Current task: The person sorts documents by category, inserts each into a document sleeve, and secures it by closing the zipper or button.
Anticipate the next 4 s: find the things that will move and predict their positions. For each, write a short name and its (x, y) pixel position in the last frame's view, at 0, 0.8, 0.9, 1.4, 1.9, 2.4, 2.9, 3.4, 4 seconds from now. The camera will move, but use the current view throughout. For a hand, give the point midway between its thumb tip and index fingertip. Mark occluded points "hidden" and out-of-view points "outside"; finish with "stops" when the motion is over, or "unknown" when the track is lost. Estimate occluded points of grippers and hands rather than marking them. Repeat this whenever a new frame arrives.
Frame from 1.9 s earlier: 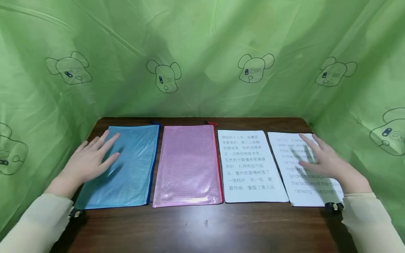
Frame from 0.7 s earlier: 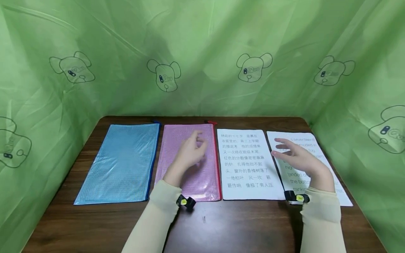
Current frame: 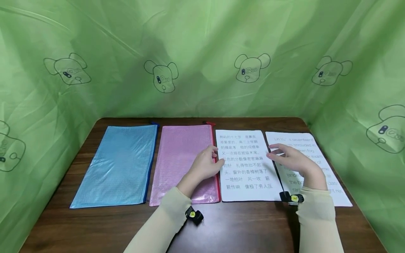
white papers with Chinese text: (247, 164) (245, 164) (246, 164) (246, 161) (246, 156) (242, 144) (237, 139) (249, 144) (254, 151)
left hand: (220, 155) (222, 158) (223, 158) (223, 158) (221, 157) (219, 151) (211, 141) (207, 145) (213, 157)
right hand: (268, 152) (266, 153) (266, 153) (265, 153) (266, 149) (267, 138) (259, 137) (271, 139) (274, 145)

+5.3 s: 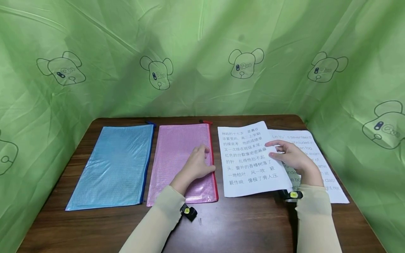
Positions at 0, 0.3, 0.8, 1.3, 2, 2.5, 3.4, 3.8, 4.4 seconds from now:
white papers with Chinese text: (251, 159) (250, 158) (250, 156) (250, 155) (246, 160) (242, 158) (239, 155) (236, 153) (232, 153)
left hand: (211, 160) (209, 158) (209, 157) (208, 154) stops
right hand: (268, 150) (268, 150) (269, 149) (270, 147) (264, 149) (260, 146) (258, 141) (256, 141) (252, 140)

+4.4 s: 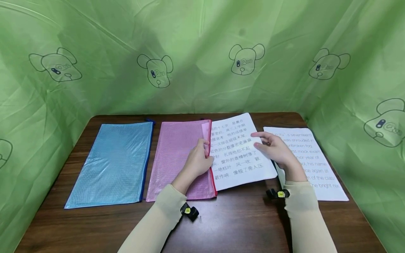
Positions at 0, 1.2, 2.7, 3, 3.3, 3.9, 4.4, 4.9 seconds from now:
white papers with Chinese text: (232, 153) (220, 152) (212, 153) (209, 152) (207, 153) (201, 153) stops
right hand: (253, 140) (240, 143) (237, 144) (236, 143) (233, 144) (226, 146) stops

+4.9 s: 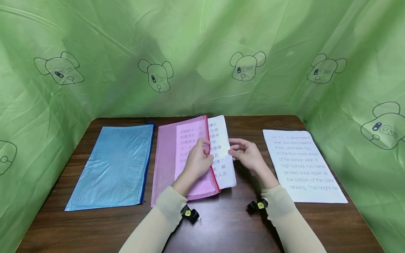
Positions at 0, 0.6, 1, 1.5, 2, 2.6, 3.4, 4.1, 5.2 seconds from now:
white papers with Chinese text: (202, 154) (212, 152) (204, 153) (199, 156) (196, 156) (198, 156) (192, 159) (191, 164) (191, 164)
pink mesh zipper pouch: (184, 160) (184, 157) (184, 156) (184, 161) (188, 160) (189, 160) (192, 161) (191, 164) (191, 164)
left hand: (209, 151) (208, 150) (208, 149) (210, 149) (213, 151) (213, 152) (217, 153) (216, 155) (203, 121)
right hand: (228, 146) (237, 144) (230, 145) (223, 149) (221, 149) (224, 150) (218, 154) (223, 154) (223, 124)

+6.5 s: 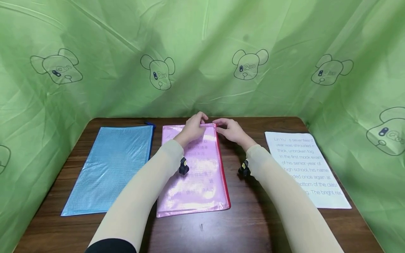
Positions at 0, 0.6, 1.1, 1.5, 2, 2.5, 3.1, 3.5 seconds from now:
white papers with Chinese text: (192, 167) (190, 168) (189, 167) (187, 164) (186, 162) (183, 160) stops
pink mesh zipper pouch: (192, 167) (190, 168) (189, 167) (187, 164) (186, 162) (183, 160) stops
left hand: (205, 123) (206, 122) (203, 120) (198, 115) (195, 113) (195, 112) (193, 109) (191, 108)
right hand: (213, 126) (215, 124) (214, 130) (211, 135) (212, 144) (212, 149) (215, 161) (220, 168)

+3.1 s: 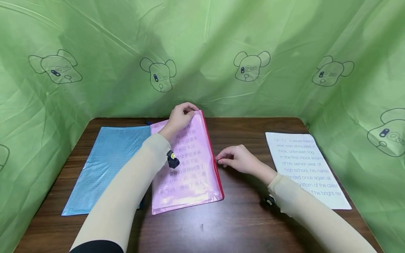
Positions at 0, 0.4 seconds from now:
right hand: (217, 162) (223, 169)

